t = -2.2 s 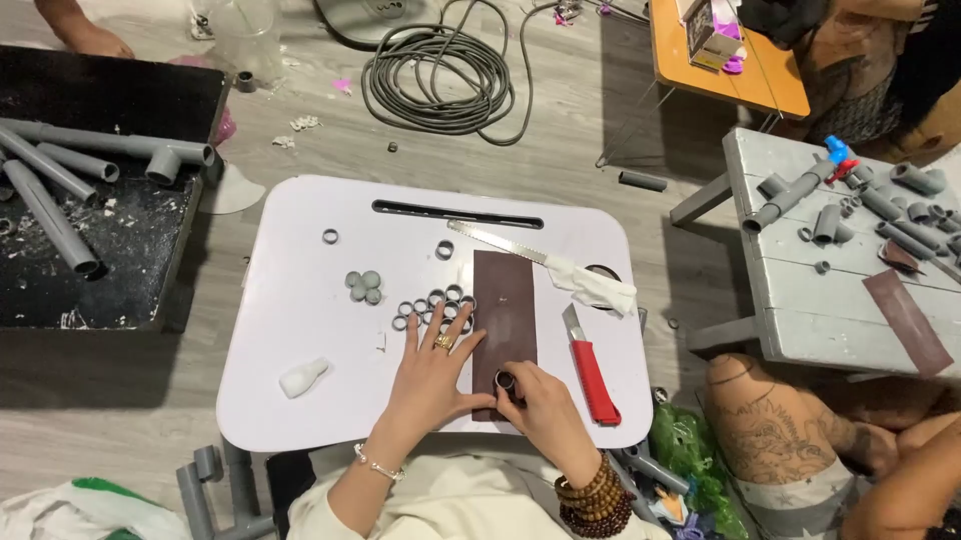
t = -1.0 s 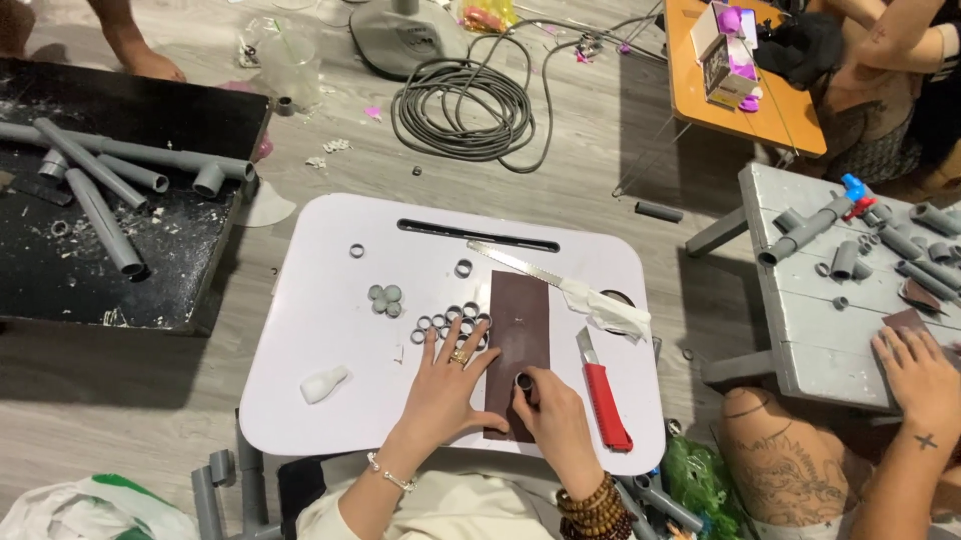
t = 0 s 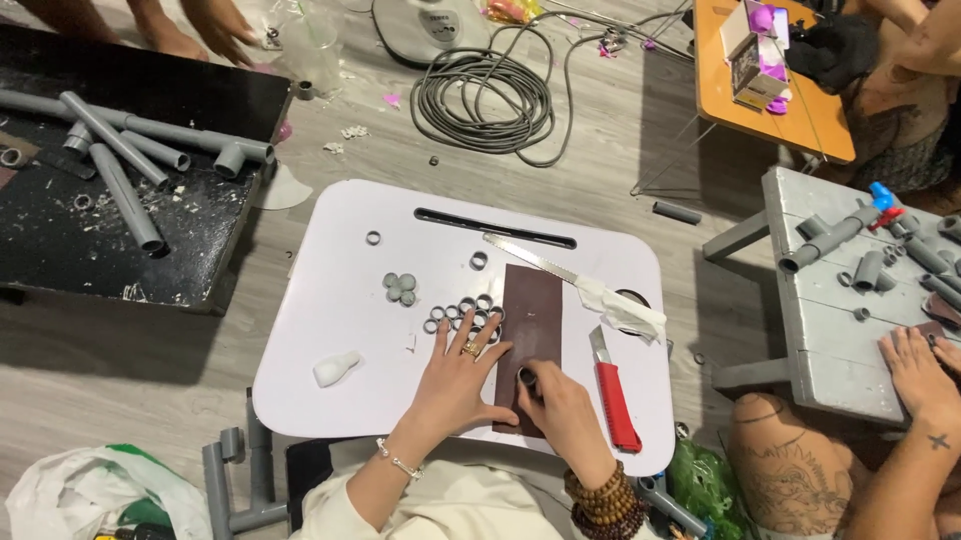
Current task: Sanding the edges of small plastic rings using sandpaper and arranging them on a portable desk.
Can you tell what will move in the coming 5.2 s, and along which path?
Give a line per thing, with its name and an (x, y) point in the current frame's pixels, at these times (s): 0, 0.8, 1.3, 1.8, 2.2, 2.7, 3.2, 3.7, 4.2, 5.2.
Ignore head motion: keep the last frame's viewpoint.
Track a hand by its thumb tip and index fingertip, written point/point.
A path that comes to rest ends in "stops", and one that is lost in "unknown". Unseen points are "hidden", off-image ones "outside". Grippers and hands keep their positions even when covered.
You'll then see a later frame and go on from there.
small gray plastic ring: (527, 378) (527, 370) (519, 387) (529, 402) (532, 404) (543, 393) (534, 381) (522, 397) (530, 407) (516, 404)
left hand: (519, 423)/(506, 344) (517, 426)/(505, 343) (513, 434)/(507, 348) (520, 443)/(509, 357) (521, 450)/(510, 363) (522, 453)/(509, 366) (521, 455)/(509, 365) (519, 457)/(508, 368) stops
right hand: (523, 389)/(528, 368) (525, 383)/(525, 362) (516, 399)/(515, 375) (522, 411)/(526, 390) (527, 416)/(528, 394) (536, 400)/(539, 382) (528, 386)/(532, 372) (512, 405)/(517, 385) (522, 415)/(527, 394) (511, 418)/(512, 391)

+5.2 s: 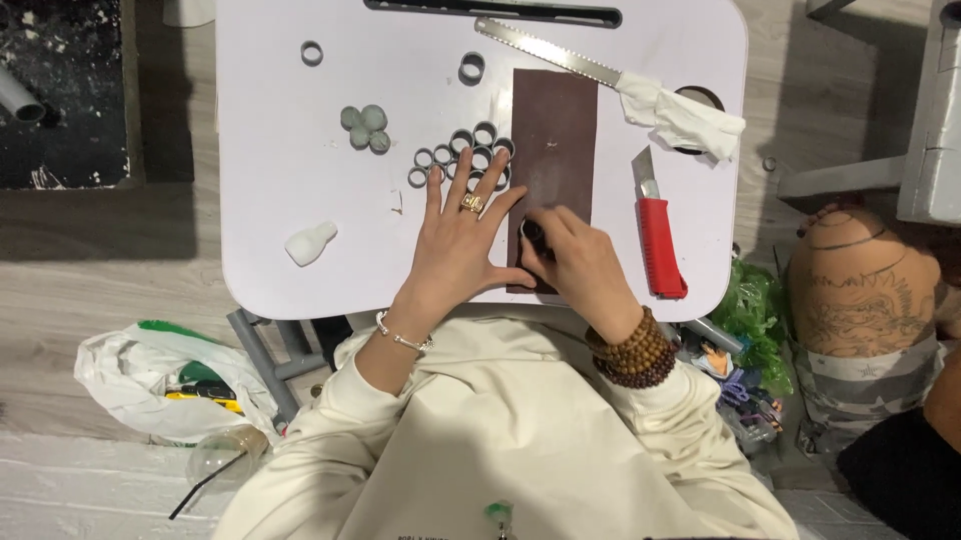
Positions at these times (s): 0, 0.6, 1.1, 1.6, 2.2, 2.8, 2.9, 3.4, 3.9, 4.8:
small gray plastic ring: (532, 231) (552, 209) (528, 234) (546, 233) (531, 221) (558, 216) (545, 203) (529, 212) (530, 223) (549, 182)
left hand: (531, 292)/(523, 189) (533, 289)/(520, 186) (527, 291)/(518, 188) (529, 294)/(516, 190) (528, 291)/(518, 187) (527, 289)/(515, 185) (529, 287)/(516, 183) (527, 279)/(516, 174) (525, 272)/(512, 166) (530, 245)/(514, 139)
right hand: (525, 247)/(527, 216) (541, 219)/(549, 196) (516, 250)/(527, 225) (529, 246)/(543, 221) (519, 236)/(530, 212) (543, 228)/(556, 205) (533, 213)/(543, 192) (520, 229)/(527, 203) (530, 240)/(533, 215) (560, 210)/(555, 182)

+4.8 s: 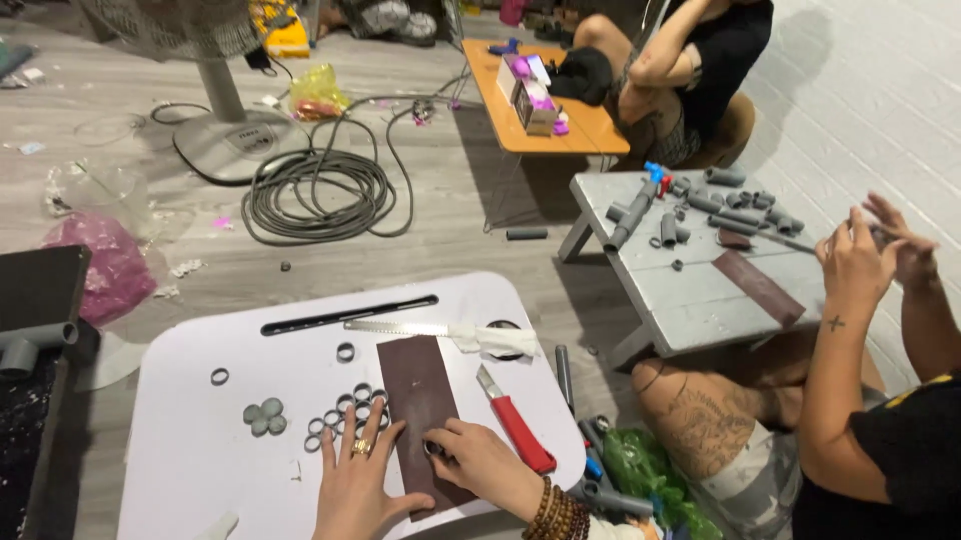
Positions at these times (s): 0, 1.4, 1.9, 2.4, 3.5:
left hand: (439, 510)/(399, 425) (428, 489)/(395, 421) (433, 481)/(399, 415) (437, 472)/(404, 415) (432, 457)/(404, 414)

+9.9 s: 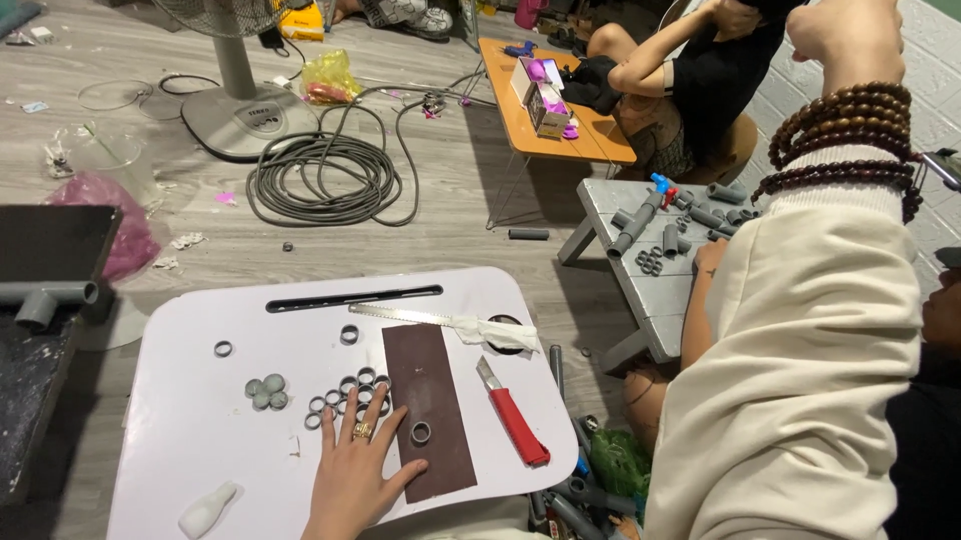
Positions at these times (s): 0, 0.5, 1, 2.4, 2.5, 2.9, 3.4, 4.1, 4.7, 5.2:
right hand: (813, 34)/(811, 42) (807, 37)/(810, 34) (753, 38)/outside (650, 129)/(696, 44) (715, 63)/(744, 0) (797, 45)/outside (795, 22)/(796, 25) (427, 448)/(414, 423) (425, 445)/(418, 417) (424, 443)/(419, 412)

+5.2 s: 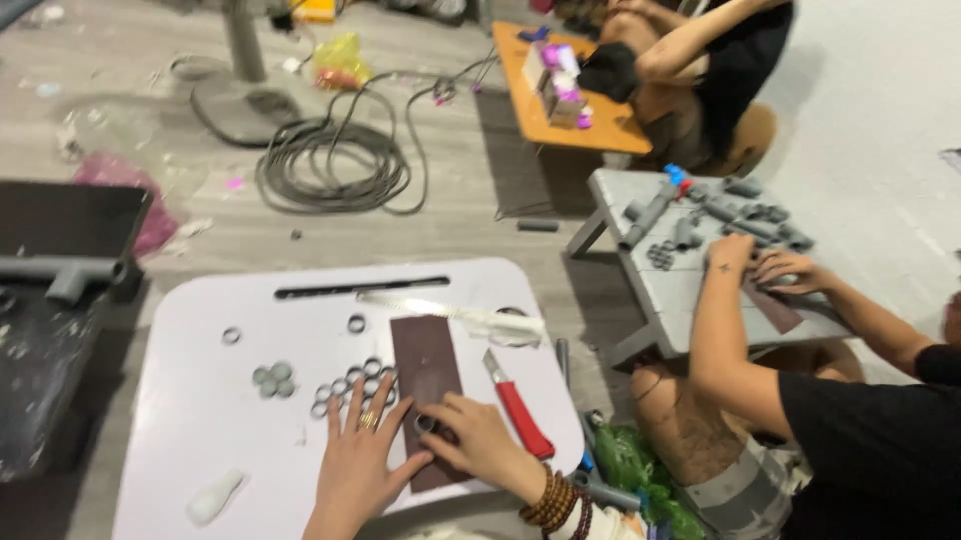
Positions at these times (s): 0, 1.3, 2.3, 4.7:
right hand: (424, 439)/(420, 407) outside (424, 436)/(420, 416) (860, 135)/(856, 153)

